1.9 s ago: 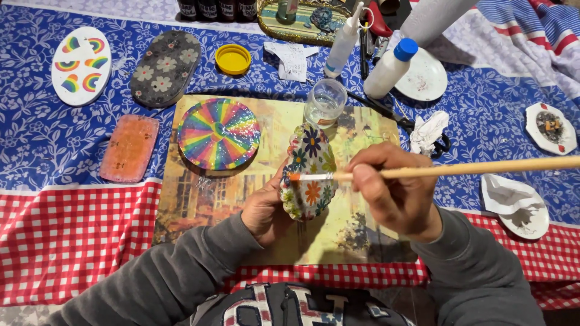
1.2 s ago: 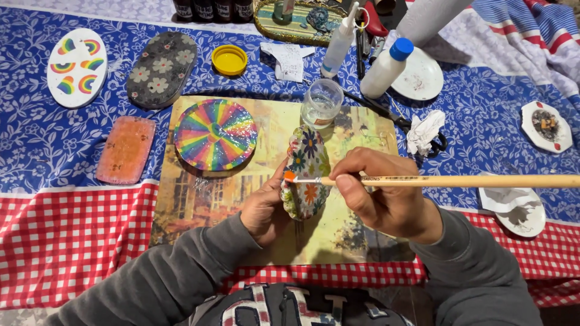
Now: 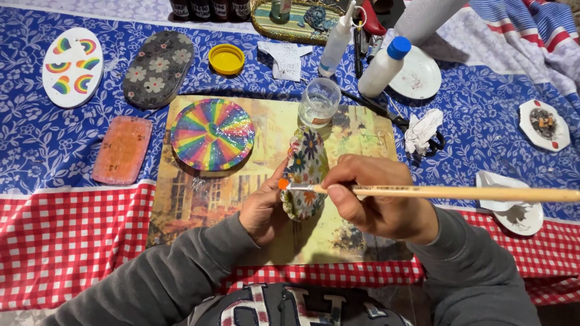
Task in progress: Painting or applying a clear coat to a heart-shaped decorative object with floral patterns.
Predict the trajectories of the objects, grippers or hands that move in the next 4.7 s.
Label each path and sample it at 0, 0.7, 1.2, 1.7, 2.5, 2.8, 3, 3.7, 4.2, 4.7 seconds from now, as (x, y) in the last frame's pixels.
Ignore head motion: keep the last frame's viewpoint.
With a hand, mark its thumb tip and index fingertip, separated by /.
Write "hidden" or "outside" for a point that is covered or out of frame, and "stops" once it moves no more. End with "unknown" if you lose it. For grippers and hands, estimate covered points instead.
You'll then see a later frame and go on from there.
long wooden paintbrush: (435, 192) (436, 211) (431, 234) (438, 221) (434, 185) (423, 193) (415, 197) (420, 164) (419, 158) (430, 170)
left hand: (294, 194)/(300, 151) (291, 191)/(295, 150) (290, 186)/(294, 147) (288, 181)/(293, 148) (279, 175)/(299, 168) (277, 177)/(297, 171) (276, 175)/(299, 168) (275, 177)/(296, 171) (275, 182)/(295, 176) (277, 185)/(297, 176)
right hand: (334, 185)/(333, 185) (336, 190)/(335, 190) (335, 204)/(333, 201) (340, 195)/(337, 197) (347, 174)/(341, 182) (340, 177)/(336, 182) (330, 196)/(328, 198) (337, 180)/(334, 191) (334, 187)/(328, 193) (343, 157)/(339, 160)

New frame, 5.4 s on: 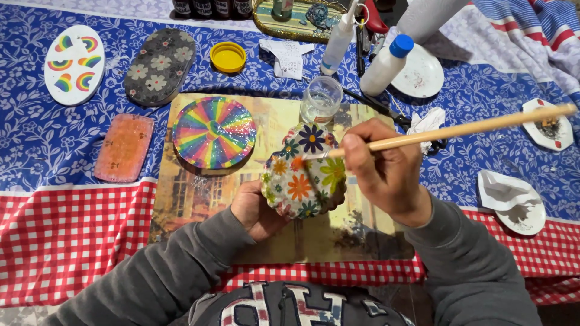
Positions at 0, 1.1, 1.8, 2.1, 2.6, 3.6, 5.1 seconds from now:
floral heart-shaped dish: (304, 171) (302, 172) (302, 173) (301, 172) (300, 172) (298, 167) (292, 154)
long wooden paintbrush: (433, 135) (456, 115) (405, 66) (398, 74) (391, 79) (441, 106) (399, 248)
left hand: (275, 181)/(297, 177) (271, 173)/(285, 179) (273, 171)/(297, 169) (273, 170)/(299, 167) (273, 170)/(298, 166) (272, 168)/(301, 161) (268, 160)/(293, 154)
right hand: (351, 148)/(344, 157) (381, 110)/(375, 119) (364, 67)/(362, 76) (379, 64)/(371, 75) (375, 71)/(374, 81) (374, 125)/(367, 126) (315, 206)/(313, 202)

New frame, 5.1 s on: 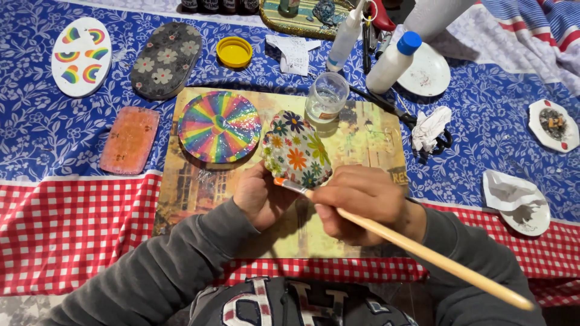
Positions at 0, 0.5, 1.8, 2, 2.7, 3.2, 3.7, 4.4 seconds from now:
floral heart-shaped dish: (296, 150) (301, 154) (303, 155) (304, 155) (307, 160) (311, 165) (314, 170) (316, 172)
long wooden paintbrush: (404, 243) (432, 203) (437, 221) (438, 193) (440, 160) (447, 136) (447, 135) (457, 154)
left hand: (272, 156)/(297, 150) (285, 163)/(297, 144) (285, 165)/(292, 139) (290, 169)/(294, 140) (295, 173)/(295, 141) (299, 184)/(300, 143) (303, 193)/(306, 146) (306, 188)/(309, 148)
right hand: (321, 200)/(318, 196) (329, 183)/(332, 184) (334, 190)/(338, 194) (339, 172)/(342, 177) (354, 159)/(350, 164) (363, 142)/(359, 149) (357, 148)/(359, 155) (360, 151)/(364, 155)

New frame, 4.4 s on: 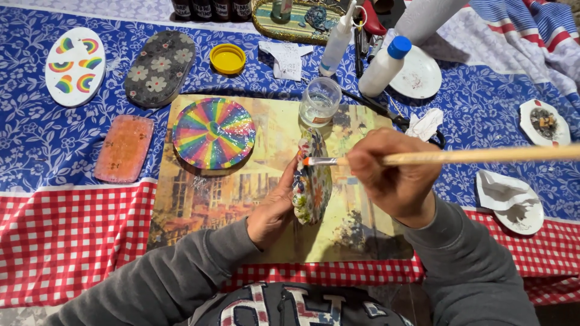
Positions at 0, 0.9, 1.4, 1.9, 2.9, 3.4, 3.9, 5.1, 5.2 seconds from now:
floral heart-shaped dish: (312, 176) (313, 178) (313, 179) (312, 178) (301, 169) (301, 171) (300, 170) (290, 153) (290, 153)
long wooden paintbrush: (449, 157) (443, 200) (448, 155) (445, 123) (433, 147) (433, 156) (421, 165) (431, 256) (419, 257)
left hand: (302, 192)/(305, 152) (302, 193)/(307, 154) (301, 195)/(308, 154) (300, 195)/(305, 157) (270, 173)/(289, 174) (271, 172)/(297, 167) (273, 170)/(302, 166) (258, 156)/(288, 150) (258, 155)/(277, 160)
right hand: (354, 155)/(358, 159) (340, 172)/(347, 166) (352, 136)/(357, 138) (359, 132)/(362, 138) (365, 148)/(360, 134) (342, 163)/(338, 160) (329, 169)/(327, 164) (332, 203)/(328, 199) (328, 210)/(324, 206)

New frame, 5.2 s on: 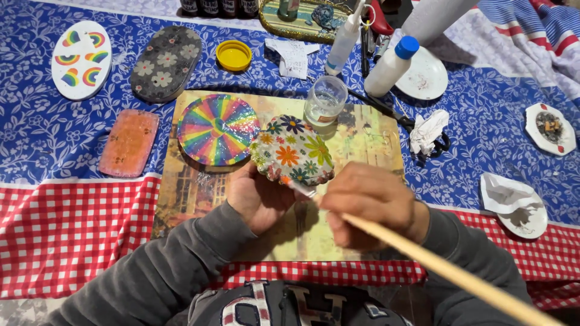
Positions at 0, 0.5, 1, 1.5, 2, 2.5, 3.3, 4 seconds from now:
long wooden paintbrush: (421, 255) (438, 204) (423, 237) (423, 256) (435, 246) (439, 227) (443, 194) (442, 261)
left hand: (261, 152)/(279, 158) (260, 150)/(295, 145) (261, 152)/(291, 145) (260, 152)/(294, 142) (260, 152)/(293, 145) (260, 152)/(293, 144) (260, 151)/(296, 151) (259, 152)/(293, 146)
right hand: (331, 208)/(326, 203) (337, 180)/(344, 173) (318, 196)/(326, 185) (319, 210)/(327, 206) (324, 210)/(328, 203) (344, 221)/(342, 201) (349, 176)/(352, 174) (327, 215)/(335, 214)

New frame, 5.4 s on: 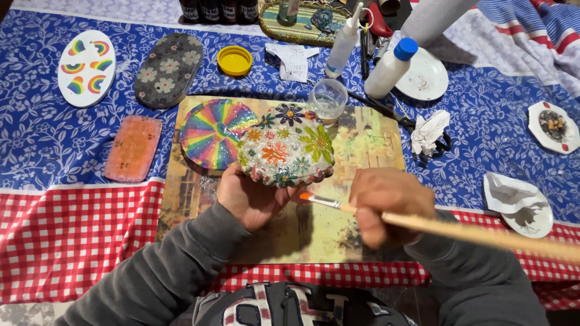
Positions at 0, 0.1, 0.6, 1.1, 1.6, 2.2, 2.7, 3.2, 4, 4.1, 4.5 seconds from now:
floral heart-shaped dish: (286, 146) (287, 148) (288, 148) (290, 154) (293, 158) (292, 156) stops
long wooden paintbrush: (444, 229) (442, 172) (438, 215) (444, 189) (445, 156) (447, 153) (451, 119) (414, 74) (375, 71) (380, 69) (396, 77)
left hand: (255, 154)/(289, 144) (254, 154)/(288, 150) (256, 156)/(277, 150) (259, 160)/(291, 151) (262, 161)/(289, 156) (260, 158)/(289, 150) (259, 156)/(289, 147) (262, 161)/(290, 152) stops
right hand: (361, 209)/(361, 209) (365, 172)/(360, 178) (336, 192)/(338, 190) (352, 172)/(349, 171) (362, 165)/(359, 168) (368, 171)/(363, 176) (383, 160)/(375, 166) (360, 80)/(363, 86) (335, 90)/(338, 91) (336, 87)/(339, 90) (377, 72)/(370, 78)

